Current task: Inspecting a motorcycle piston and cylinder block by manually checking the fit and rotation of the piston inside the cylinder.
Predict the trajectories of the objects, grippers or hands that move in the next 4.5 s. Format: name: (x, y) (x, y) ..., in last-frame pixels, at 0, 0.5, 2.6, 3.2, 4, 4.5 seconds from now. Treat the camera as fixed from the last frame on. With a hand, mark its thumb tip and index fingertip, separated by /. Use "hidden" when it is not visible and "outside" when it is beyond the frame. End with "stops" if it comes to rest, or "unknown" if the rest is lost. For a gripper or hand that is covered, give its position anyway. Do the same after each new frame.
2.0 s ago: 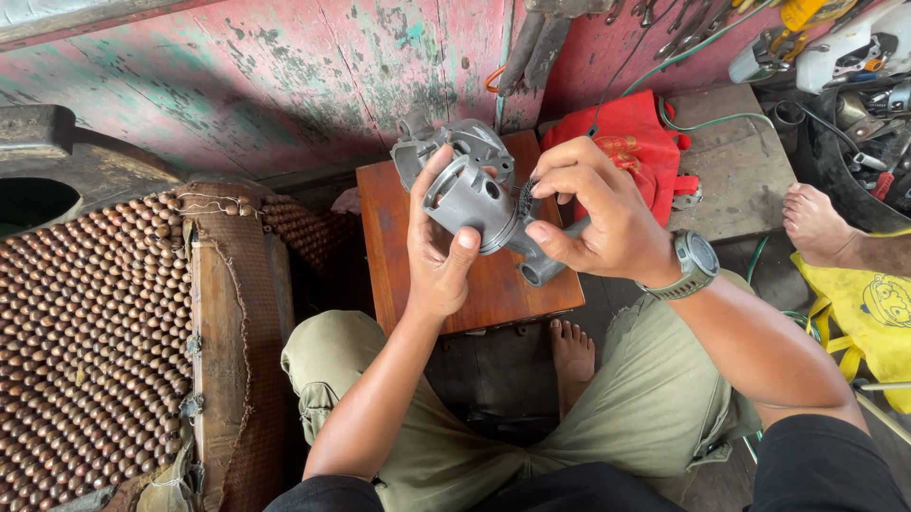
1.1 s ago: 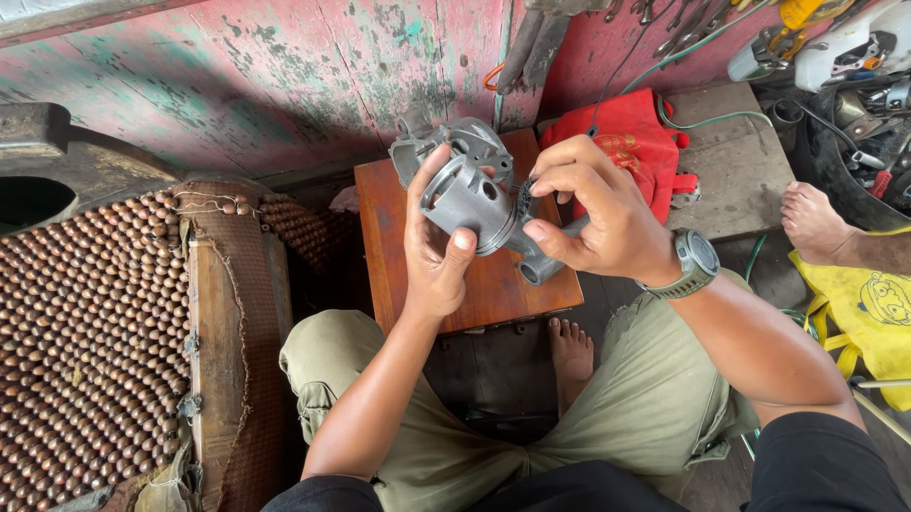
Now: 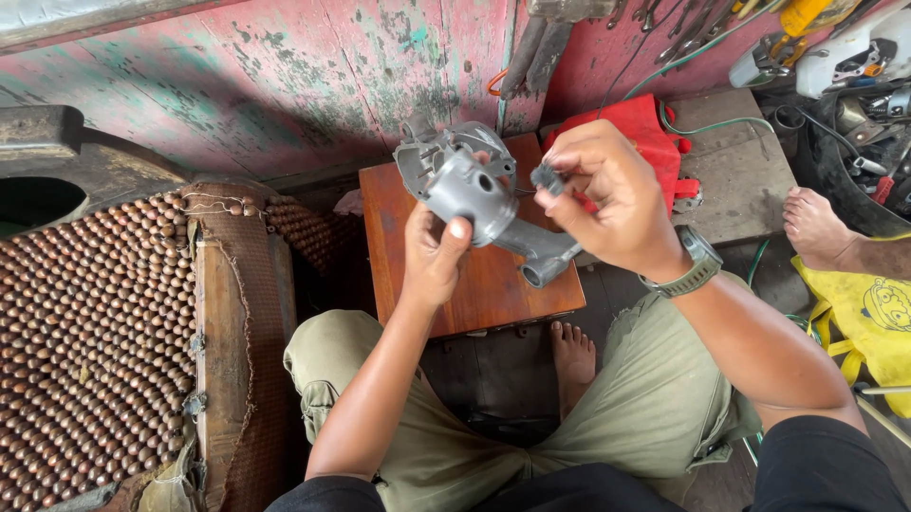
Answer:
silver metal piston: (470, 196) (460, 192) (422, 175) (422, 175) (450, 192) (451, 191)
dark long-handled brush: (548, 179) (529, 183) hidden hidden (495, 199) (501, 194)
left hand: (463, 220)/(464, 159) (438, 192)/(466, 178) (415, 181)/(437, 180) (413, 178)/(430, 174) (452, 167)/(428, 172) (433, 195)/(442, 160)
right hand: (542, 195)/(556, 163) (549, 178)/(534, 164) (547, 353)/(554, 326) (491, 376)/(486, 378) (489, 210)/(483, 191) (513, 196)/(509, 181)

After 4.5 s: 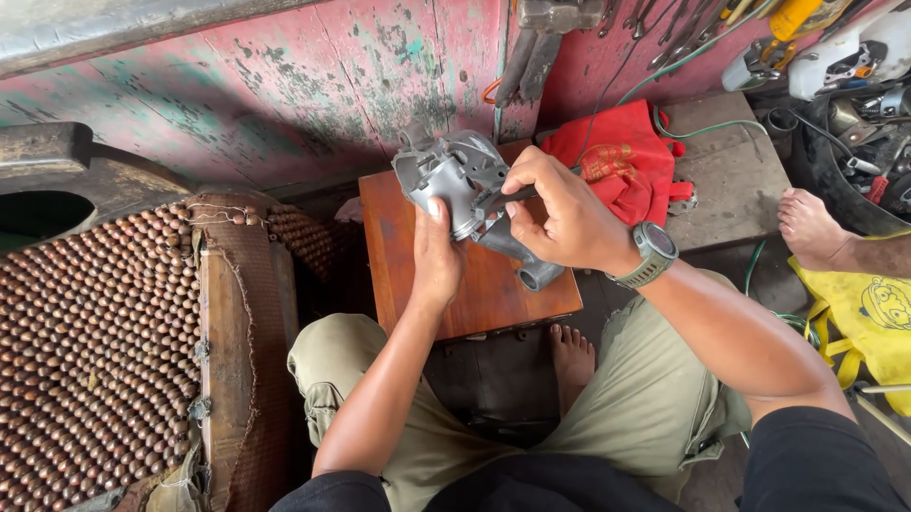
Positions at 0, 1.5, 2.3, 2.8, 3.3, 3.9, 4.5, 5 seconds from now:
silver metal piston: (451, 196) (464, 186) (470, 183) (473, 182) (479, 185) stops
dark long-handled brush: (501, 199) (504, 198) (512, 185) (518, 191) (523, 201) (528, 187) (523, 197) (528, 188)
left hand: (434, 200)/(443, 166) (444, 211)/(432, 155) (459, 213)/(424, 148) (483, 223)/(427, 143) (490, 225)/(454, 156) (492, 229)/(462, 161) (487, 227)/(455, 160) (485, 225)/(453, 157)
right hand: (513, 202)/(509, 187) (518, 200)/(511, 186) (528, 192)/(519, 183) (532, 194)/(524, 179) (520, 225)/(526, 185) (529, 208)/(535, 175) (524, 218)/(531, 182) (529, 209)/(535, 176)

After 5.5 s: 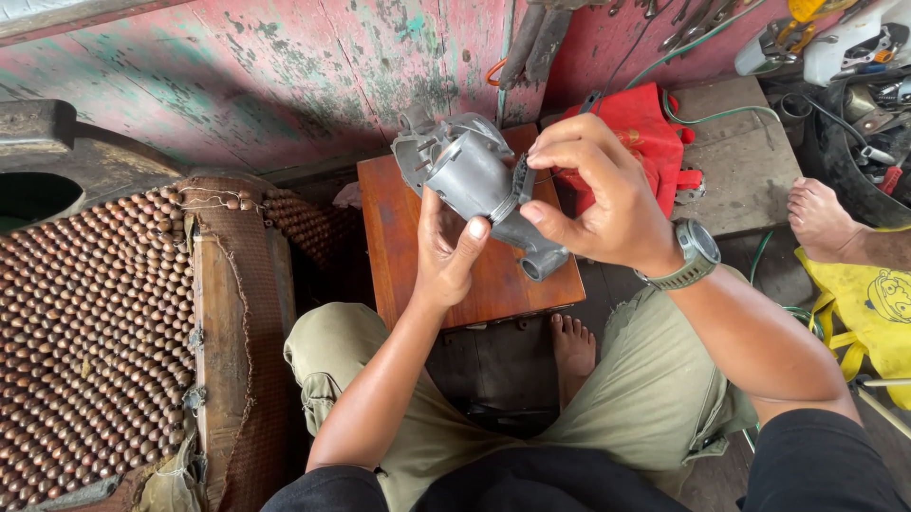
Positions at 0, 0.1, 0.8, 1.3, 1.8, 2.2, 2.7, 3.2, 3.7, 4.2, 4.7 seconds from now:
left hand: (478, 219)/(455, 153) (477, 219)/(454, 153) (484, 221)/(457, 150) (481, 220)/(453, 147) (480, 220)/(458, 152) (475, 220)/(459, 154) (477, 222)/(460, 157) (478, 222)/(460, 160) (477, 224)/(459, 162) (476, 225)/(461, 159) (468, 226)/(418, 138)

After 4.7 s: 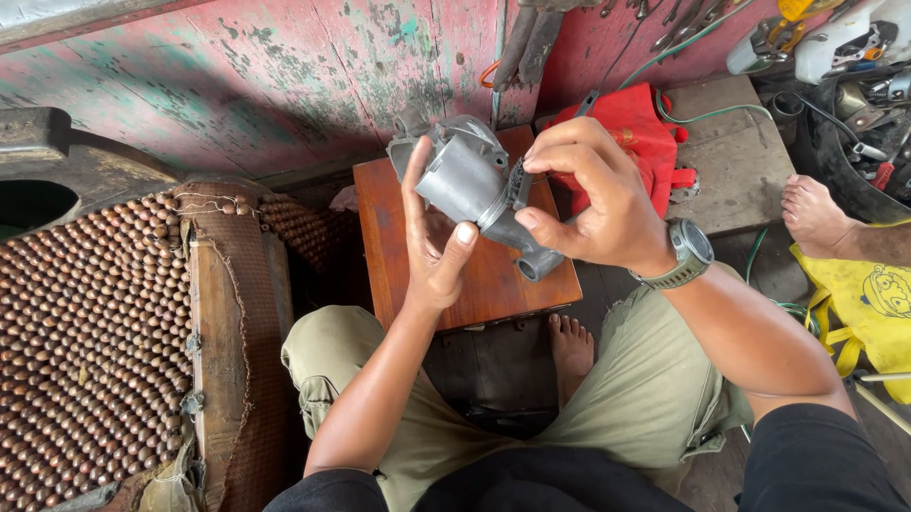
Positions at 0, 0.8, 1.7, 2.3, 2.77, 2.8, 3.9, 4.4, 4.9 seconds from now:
dark long-handled brush: (520, 185) (520, 184) (515, 194) (512, 197) (514, 188) (513, 186) (509, 204) (512, 197) (512, 193)
left hand: (463, 227)/(413, 140) (465, 228)/(421, 141) (460, 225)/(411, 145) (462, 221)/(427, 151) (463, 224)/(429, 155) stops
right hand: (521, 210)/(525, 168) (521, 207)/(527, 166) (514, 218)/(520, 175) (510, 220)/(516, 179) (514, 212)/(521, 171) (513, 213)/(521, 172) (509, 228)/(515, 186) (511, 221)/(518, 180) (512, 218)/(519, 179)

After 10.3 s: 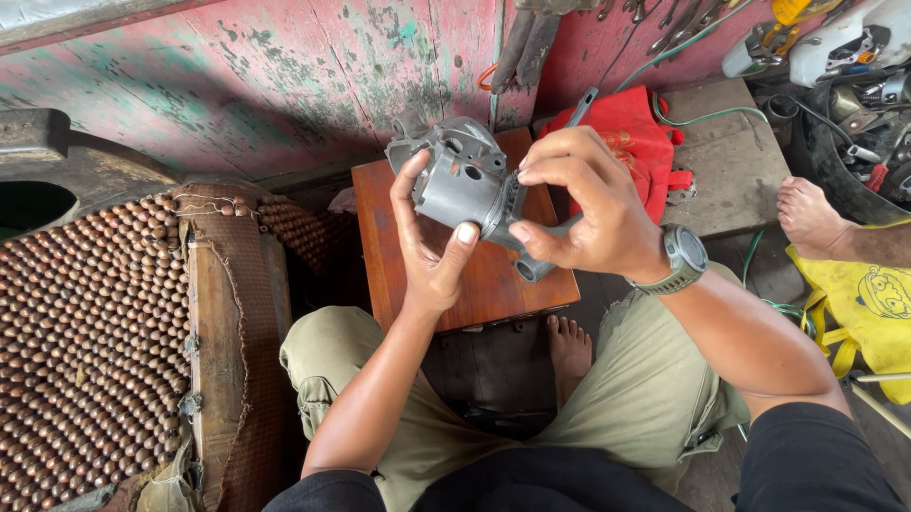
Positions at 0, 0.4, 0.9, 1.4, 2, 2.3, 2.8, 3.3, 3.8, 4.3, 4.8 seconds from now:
dark long-handled brush: (512, 198) (510, 205) (510, 206) (510, 206) (504, 212) (499, 218) (506, 207) (505, 210) (499, 220) (491, 236) (487, 239)
left hand: (460, 227)/(408, 157) (457, 226)/(412, 151) (458, 234)/(413, 157) (474, 239)/(430, 165) (470, 242)/(425, 170) (470, 242)/(424, 170) (470, 241)/(425, 170) (471, 241)/(425, 170) (468, 242)/(423, 171) (465, 238)/(423, 173) (462, 237)/(419, 175)
right hand: (514, 220)/(520, 178) (511, 229)/(516, 185) (509, 232)/(516, 188) (509, 231)/(515, 188) (504, 236)/(510, 193) (502, 240)/(508, 196) (504, 233)/(512, 190) (503, 235)/(512, 191) (500, 242)/(510, 200) (494, 259)/(502, 221) (491, 263)/(498, 226)

